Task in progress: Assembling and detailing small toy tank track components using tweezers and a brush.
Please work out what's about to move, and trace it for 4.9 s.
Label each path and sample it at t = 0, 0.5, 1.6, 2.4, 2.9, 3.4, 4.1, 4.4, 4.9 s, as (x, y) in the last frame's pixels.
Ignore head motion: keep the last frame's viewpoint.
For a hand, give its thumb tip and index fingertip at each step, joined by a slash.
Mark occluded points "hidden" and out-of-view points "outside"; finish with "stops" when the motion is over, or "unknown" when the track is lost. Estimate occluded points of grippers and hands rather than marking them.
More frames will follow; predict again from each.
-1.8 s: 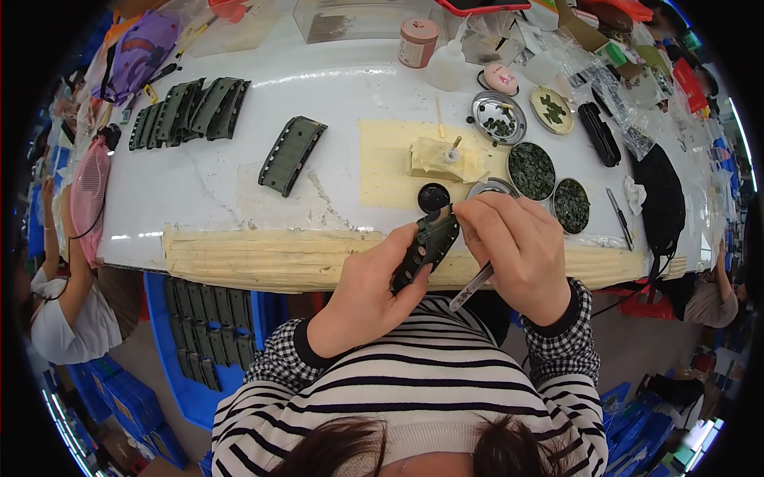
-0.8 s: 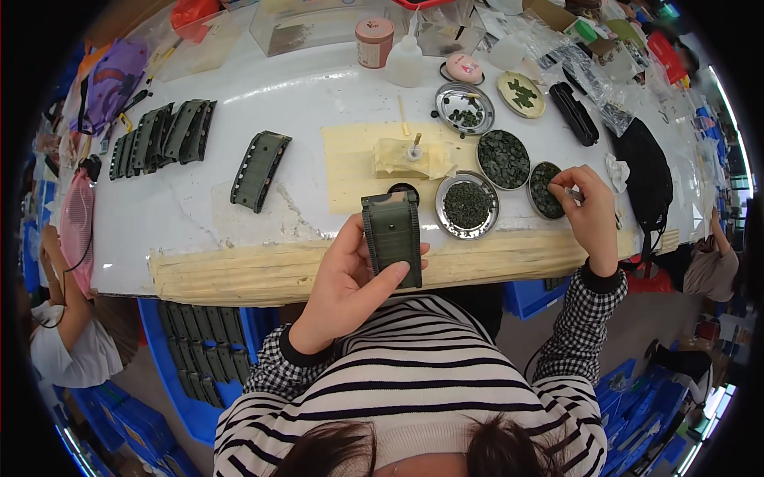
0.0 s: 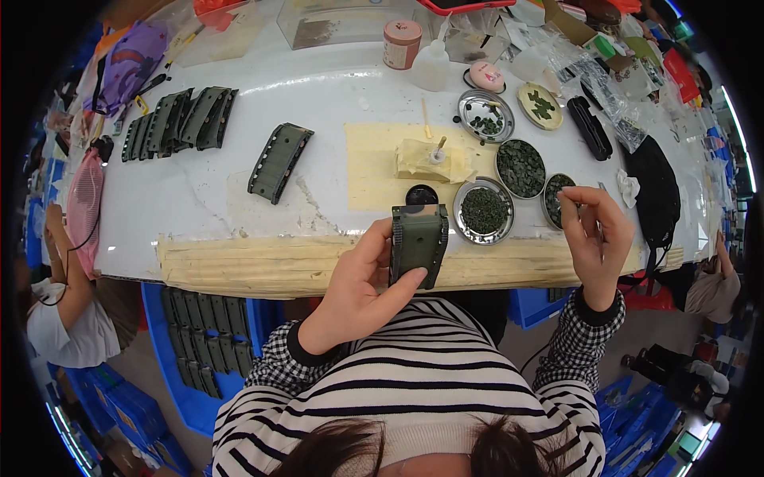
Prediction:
green camouflage toy tank hull: (418, 244) (409, 254) (407, 256) (400, 233) (390, 233) (398, 255) (397, 247) (396, 227) (392, 235)
metal tweezers: (599, 237) (516, 277) (472, 300) (537, 225) (477, 174) (524, 218) (524, 198) (488, 194) (513, 226)
thin glue applicator with wooden handle: (442, 143) (442, 143) (442, 143) (442, 143) (441, 142) (450, 182) (471, 152) (453, 146) (457, 186)
left hand: (412, 274)/(414, 220) (414, 272)/(406, 222) (408, 269)/(414, 209) (401, 256)/(398, 208) (378, 229)/(401, 206) (371, 215)/(425, 213) (365, 212)/(419, 202) (373, 220)/(390, 177) (411, 252)/(387, 182)
right hand: (566, 206)/(568, 195) (449, 230)/(442, 207) (438, 240)/(430, 215) (476, 195)/(481, 169) (451, 151)/(449, 138) (468, 176)/(454, 174) (472, 155)/(470, 150) (464, 152)/(464, 145) (462, 186)/(451, 179)

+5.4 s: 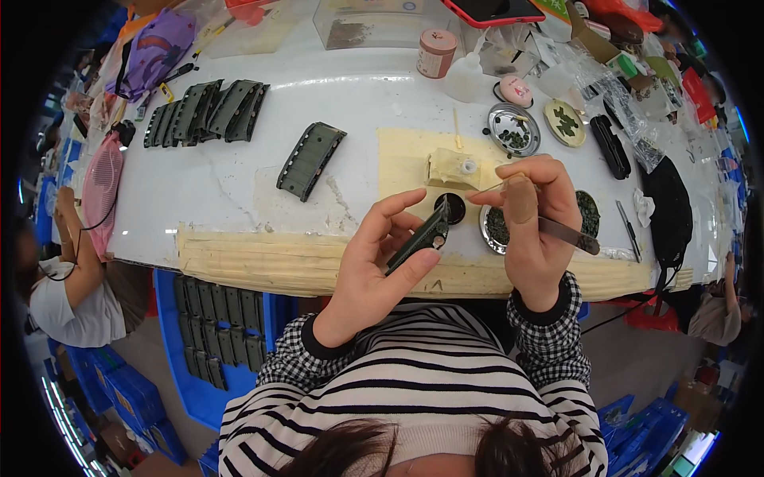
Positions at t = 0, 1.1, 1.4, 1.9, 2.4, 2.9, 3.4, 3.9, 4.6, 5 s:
green camouflage toy tank hull: (419, 238) (369, 220) (387, 225) (353, 178) (346, 182) stops
green camouflage toy tank hull: (229, 109) (229, 109) (229, 109) (229, 109) (227, 109) (385, 283) (383, 240) (410, 242) (443, 261) (445, 266)
metal tweezers: (553, 228) (522, 232) (488, 275) (513, 272) (527, 281) (459, 326) (555, 274) (540, 230) (543, 261) (528, 268)
thin glue applicator with wooden handle: (503, 182) (473, 156) stops
left hand: (432, 253)/(419, 194) (400, 244)/(381, 196) (413, 247)/(378, 188) (353, 189)/(327, 155) (245, 100)/(223, 95) (384, 315)/(367, 260) (383, 240)/(396, 206) (412, 244)/(388, 187) (423, 236)/(445, 256) (425, 233)/(436, 265)
right hand: (507, 180)/(500, 170) (470, 197)/(477, 170) (441, 232)/(444, 200) (468, 230)/(469, 213) (480, 240)/(482, 225) (412, 312)/(418, 242) (592, 278)/(530, 217) (509, 229)/(509, 215) (504, 259)/(497, 243) (479, 274)/(474, 255)

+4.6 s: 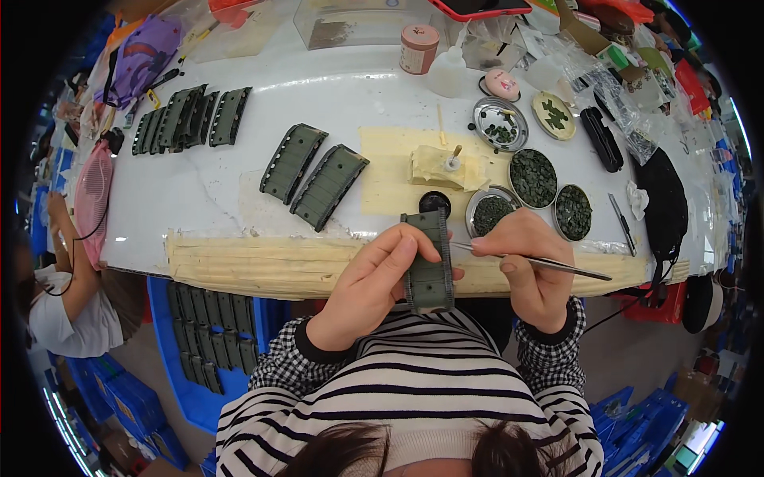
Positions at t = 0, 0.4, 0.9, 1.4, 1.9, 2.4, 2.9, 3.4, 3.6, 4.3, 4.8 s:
green camouflage toy tank hull: (427, 262) (428, 268) (428, 273) (427, 272) (398, 250) (363, 243) (352, 226) (367, 235) stops
metal tweezers: (531, 260) (515, 268) (505, 263) (504, 262) (535, 232) (494, 223) (523, 275) (509, 272) (507, 274) (501, 275) (495, 281)
left hand: (406, 236)/(430, 257) (408, 234)/(422, 266) (402, 231)/(421, 270) (400, 231)/(421, 269) (399, 247)/(374, 177) (362, 249)/(365, 190) (346, 217)/(354, 186) (363, 217)/(370, 195) (365, 220)/(374, 196) stops
right hand: (490, 258)/(482, 242) (464, 275)/(458, 255) (461, 270)/(451, 254) (458, 270)/(448, 252) (503, 220)/(482, 218) (462, 216)/(457, 209) (493, 267)/(468, 251) (472, 266)/(448, 252) (470, 270)/(449, 254) (463, 268)/(449, 254) (457, 270)/(446, 257)

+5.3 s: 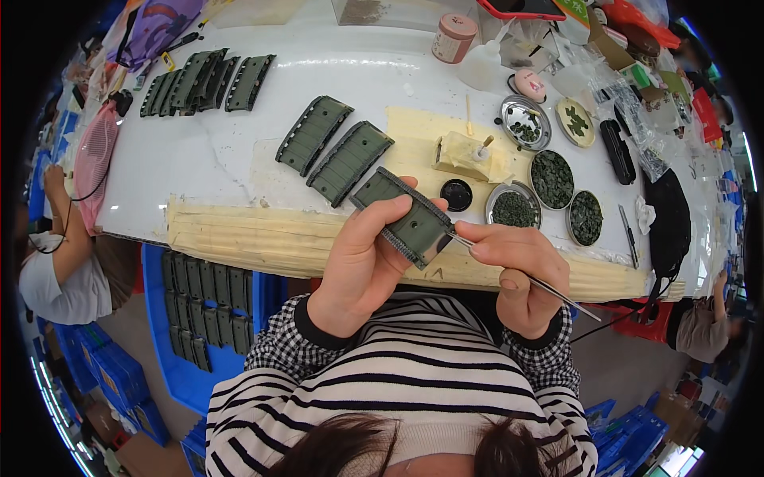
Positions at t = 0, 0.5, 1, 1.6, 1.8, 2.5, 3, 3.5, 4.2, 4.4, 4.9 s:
metal tweezers: (523, 275) (523, 286) (521, 288) (523, 309) (518, 309) (521, 314) (522, 313) (524, 304) (524, 303) (524, 305) (564, 227)
left hand: (397, 195)/(406, 179) (397, 199)/(408, 181) (394, 199)/(408, 178) (399, 207)/(420, 190) (397, 207)/(418, 188) (396, 206)/(416, 177) (401, 204)/(420, 179) (403, 205)/(423, 184) (401, 206)/(423, 181) (400, 207)/(423, 182) (389, 209)/(407, 171)
right hand: (484, 268)/(478, 248) (478, 288)/(475, 259) (474, 292)/(477, 255) (472, 306)/(478, 277) (469, 305)/(474, 275) (468, 308)/(479, 278) (470, 307)/(480, 275) (473, 310)/(480, 271) (478, 315)/(484, 269) (482, 304)/(484, 271) (542, 210)/(535, 203)

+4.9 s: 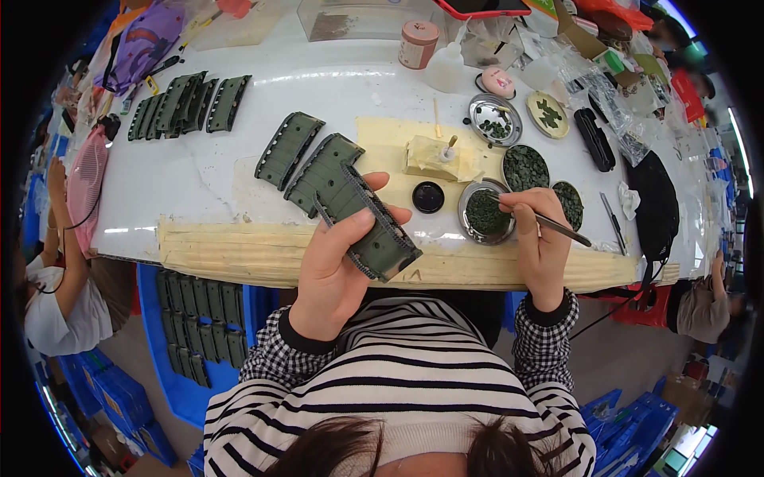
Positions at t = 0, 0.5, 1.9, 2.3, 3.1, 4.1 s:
green camouflage toy tank hull: (368, 224) (385, 219) (425, 249) (423, 251) (367, 215) (369, 216)
metal tweezers: (540, 219) (535, 206) (507, 259) (507, 253) (492, 217) (490, 274)
left hand: (359, 215)/(376, 178) (385, 217)/(374, 164) (405, 213)/(422, 241) (404, 214)/(429, 221) (354, 213)/(357, 168) (357, 200)/(364, 175)
right hand: (516, 204)/(509, 198) (509, 194)/(504, 191) (469, 255)/(454, 236) (483, 241)/(463, 232) (461, 205)/(455, 199) (462, 268)/(437, 257)

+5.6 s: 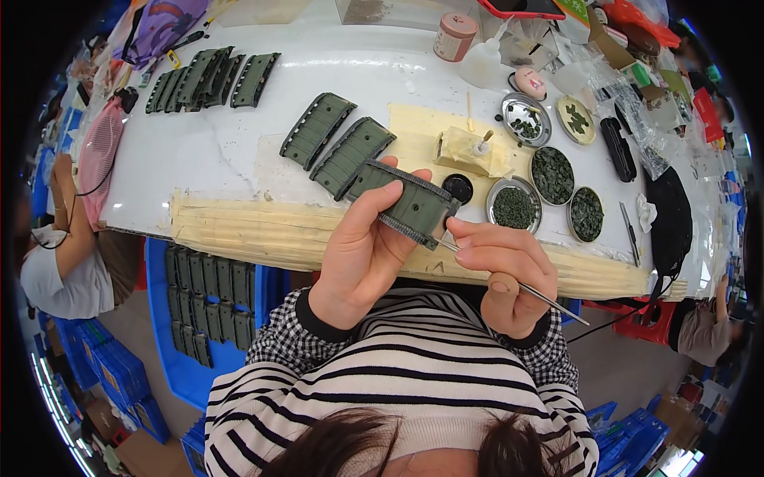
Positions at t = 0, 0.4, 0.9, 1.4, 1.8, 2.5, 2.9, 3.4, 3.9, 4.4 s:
green camouflage toy tank hull: (402, 203) (402, 204) (406, 206) (413, 189) (426, 177) (459, 210) (482, 235) (455, 280) (432, 234) (433, 218)
metal tweezers: (513, 280) (513, 281) (514, 285) (572, 276) (554, 289) (542, 264) (563, 272) (592, 253) (551, 182) (570, 192)
left hand: (386, 187)/(394, 159) (387, 187)/(390, 161) (388, 187)/(392, 161) (350, 164)/(399, 137) (367, 156)/(441, 162) (402, 189)/(451, 184) (414, 208)/(460, 200) (447, 301)/(473, 253) (434, 257)/(435, 221) (433, 241)/(434, 199)
right hand: (474, 268)/(462, 252) (474, 271)/(463, 253) (477, 283)/(465, 255) (592, 304)/(543, 248) (563, 314)/(537, 256) (472, 265)/(527, 253) (491, 267)/(550, 250) (572, 238)/(574, 219) (552, 168)/(550, 159) (564, 171)/(567, 163)

